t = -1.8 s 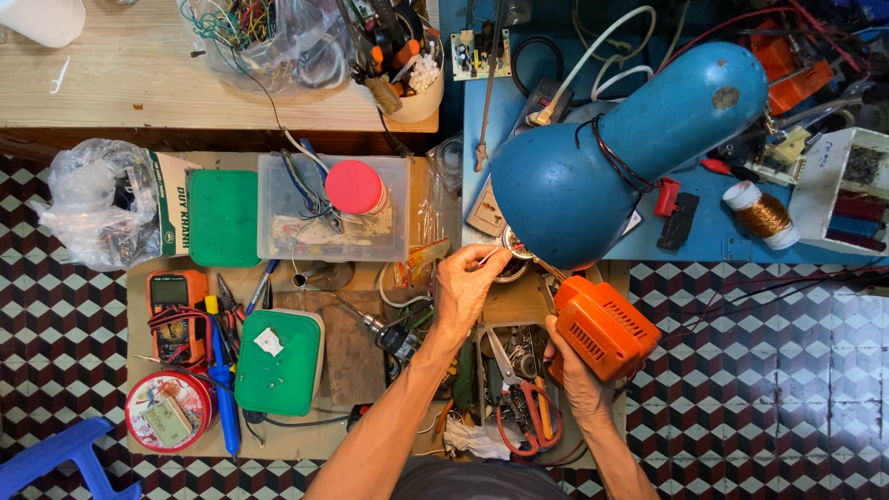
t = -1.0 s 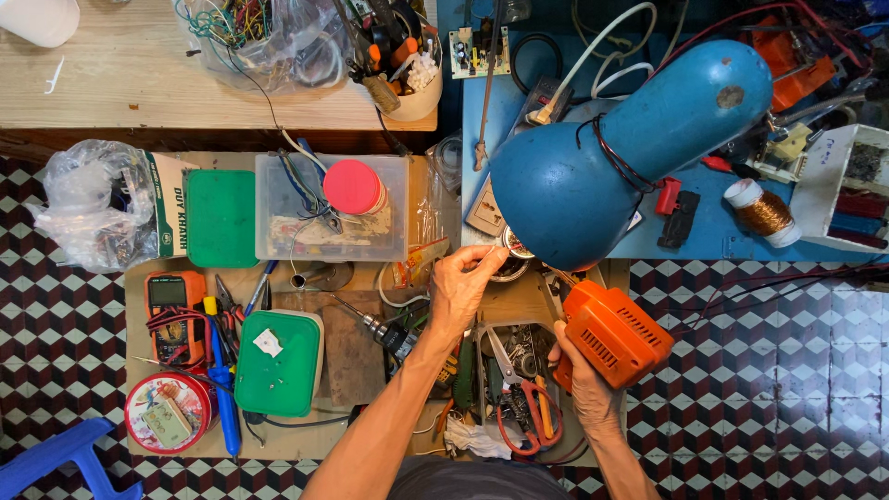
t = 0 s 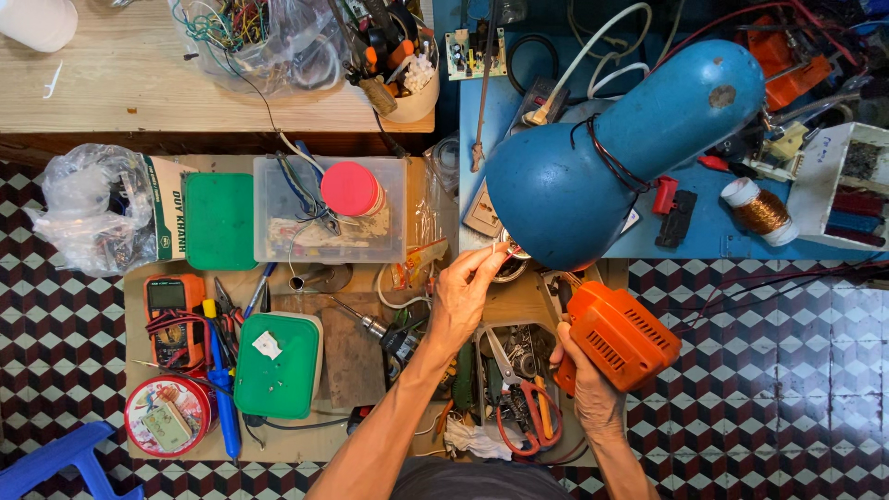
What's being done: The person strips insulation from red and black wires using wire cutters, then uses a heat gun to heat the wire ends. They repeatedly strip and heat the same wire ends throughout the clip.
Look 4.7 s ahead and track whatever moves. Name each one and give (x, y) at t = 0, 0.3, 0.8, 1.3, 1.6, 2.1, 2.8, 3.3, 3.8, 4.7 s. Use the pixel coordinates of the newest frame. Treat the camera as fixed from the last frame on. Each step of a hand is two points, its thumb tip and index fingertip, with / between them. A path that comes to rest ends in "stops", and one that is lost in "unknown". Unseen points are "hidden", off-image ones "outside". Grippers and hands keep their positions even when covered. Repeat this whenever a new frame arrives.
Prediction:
thin cable with red and black wires: (500, 249) (512, 276) (524, 271) stops
left hand: (498, 257)/(502, 244) (500, 267)/(498, 264) (513, 263)/(513, 263) stops
right hand: (563, 334)/(569, 323) (568, 331)/(573, 322) (566, 334)/(568, 331) (560, 336)/(561, 341) stops

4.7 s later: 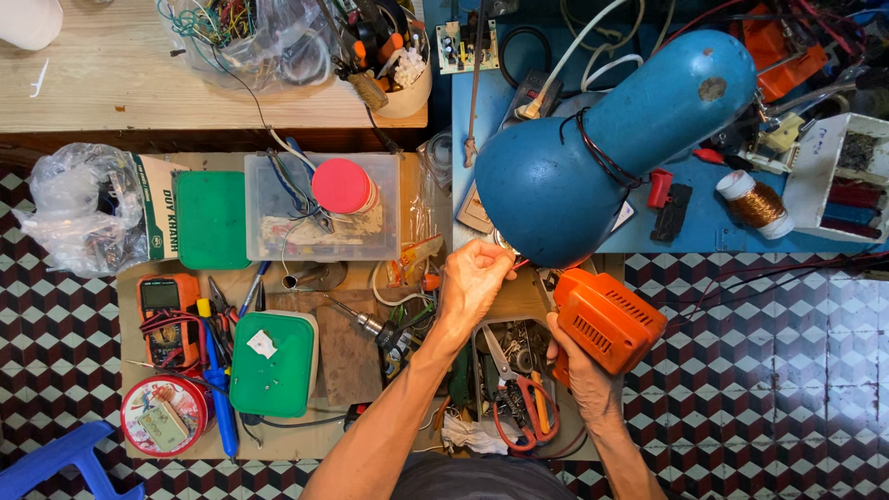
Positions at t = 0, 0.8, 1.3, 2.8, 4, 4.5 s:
orange soldering gun: (607, 321) (607, 320) (617, 323) (620, 324) (553, 380) (560, 371)
thin cable with red and black wires: (520, 262) (518, 263) (517, 259) (515, 259) (424, 313) (412, 323)
left hand: (508, 256)/(506, 257) (508, 255)/(506, 256) (510, 254)/(508, 254) (509, 255)/(507, 254) (424, 333)/(421, 321) (405, 340)/(409, 322)
right hand: (555, 324)/(554, 331) (554, 325)/(554, 331) (561, 325)/(563, 322) (561, 327)/(566, 321) (550, 407)/(583, 388) (558, 400)/(594, 382)

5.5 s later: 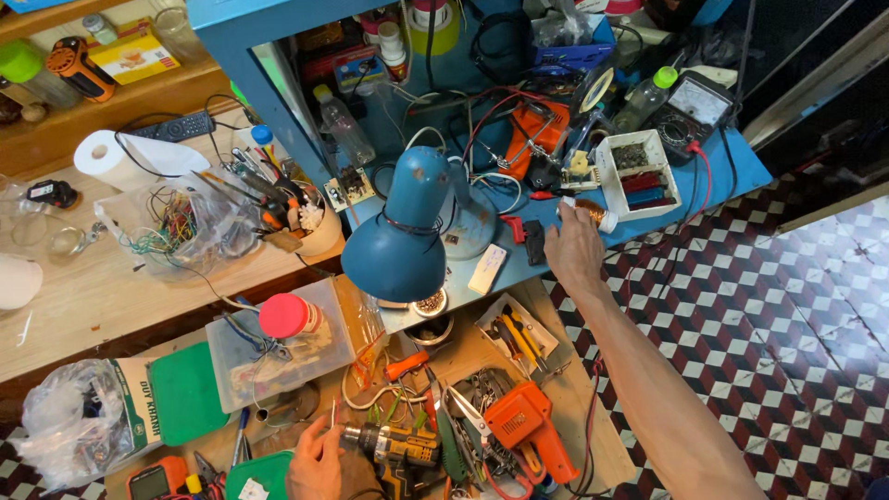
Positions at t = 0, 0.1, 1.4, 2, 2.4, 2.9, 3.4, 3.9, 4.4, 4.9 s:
thin cable with red and black wires: (333, 415) (336, 411) (337, 428) (309, 389) stops
red alligator clip: (542, 196) (542, 196) hidden (543, 195) (540, 209) (515, 208) (505, 258) (468, 320) (424, 392) hidden
black alligator clip: hidden hidden hidden hidden (556, 217) (564, 181) (517, 245) (468, 309) (438, 347) (442, 374)
left hand: (338, 431)/(326, 420) (339, 430)/(325, 419) (346, 431)/(327, 415) (411, 364)/(389, 343) (529, 242)/(514, 216) (525, 211)/(523, 203) (517, 262)/(508, 250) (453, 327)/(453, 310) (420, 353)/(426, 343) (423, 378)/(432, 367)
right hand: (550, 227)/(563, 202) (553, 216)/(562, 192) (544, 215)/(533, 204) (548, 193)/(549, 189) (548, 202)/(544, 199) (580, 178)/(574, 168) (611, 155)/(620, 157) (488, 307)/(483, 303) (459, 354)/(450, 342) (450, 387)/(447, 371)

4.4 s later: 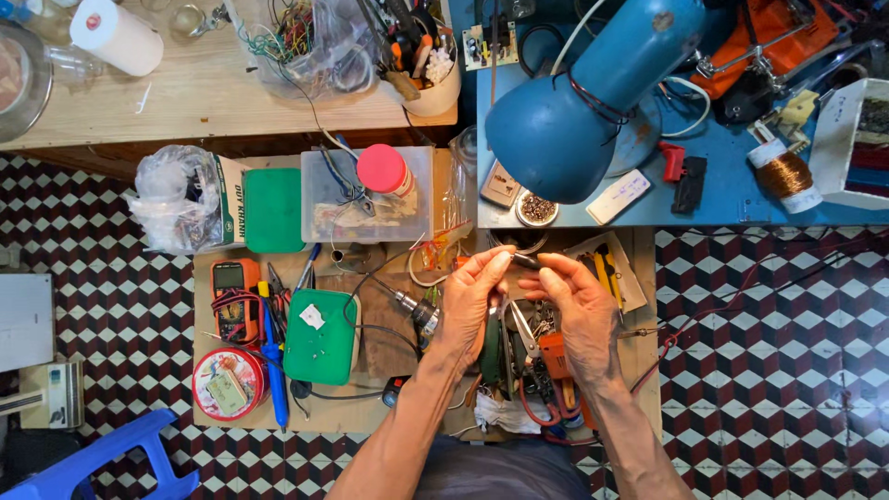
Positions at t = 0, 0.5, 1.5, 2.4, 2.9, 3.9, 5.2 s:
thin cable with red and black wires: (372, 272) (372, 272) (372, 272) (372, 272) (372, 272) (372, 272) (412, 255)
red alligator clip: (495, 300) hidden hidden hidden hidden (431, 378) hidden
black alligator clip: (525, 261) (522, 291) (516, 308) (531, 322) (514, 316) (495, 340) (503, 373)
left hand: (505, 260)/(513, 252) (501, 286)/(512, 279) (498, 292)/(502, 294) (477, 293)/(486, 294) (481, 302)/(491, 307) (434, 344)/(446, 344) (420, 253)/(417, 249)
right hand: (548, 277)/(541, 261) (527, 306)/(529, 289) (528, 329)/(528, 315) (544, 330)/(537, 315) (546, 326)/(526, 320) (513, 344)/(503, 338) (514, 382)/(509, 361)

